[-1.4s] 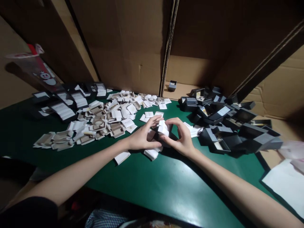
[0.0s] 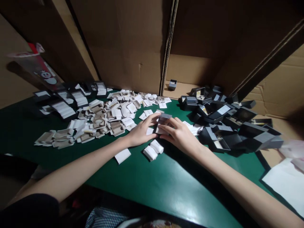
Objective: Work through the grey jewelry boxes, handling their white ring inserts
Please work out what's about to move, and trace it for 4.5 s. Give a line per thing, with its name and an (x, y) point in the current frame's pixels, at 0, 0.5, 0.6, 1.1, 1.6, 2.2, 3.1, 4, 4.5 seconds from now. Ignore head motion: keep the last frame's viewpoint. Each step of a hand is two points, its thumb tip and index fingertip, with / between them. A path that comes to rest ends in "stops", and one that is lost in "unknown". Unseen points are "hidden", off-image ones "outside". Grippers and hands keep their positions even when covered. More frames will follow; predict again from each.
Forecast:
grey jewelry box with white ring insert: (163, 124) (162, 123) (163, 124) (162, 125) (163, 124) (165, 123) (168, 114) stops
left hand: (157, 135)/(161, 114) (155, 129)/(160, 123) (159, 133)/(160, 125) (159, 131)/(161, 128) (160, 129)/(161, 129) (161, 131)/(165, 132) (157, 130)/(166, 125) (158, 131)/(167, 122) (159, 131)/(166, 123)
right hand: (162, 135)/(160, 129) (167, 130)/(165, 129) (167, 129)/(166, 129) (164, 131)/(161, 130) (165, 129)/(163, 129) (168, 129)/(168, 130) (171, 129)/(165, 121) (170, 130)/(164, 120) (170, 130)/(165, 119)

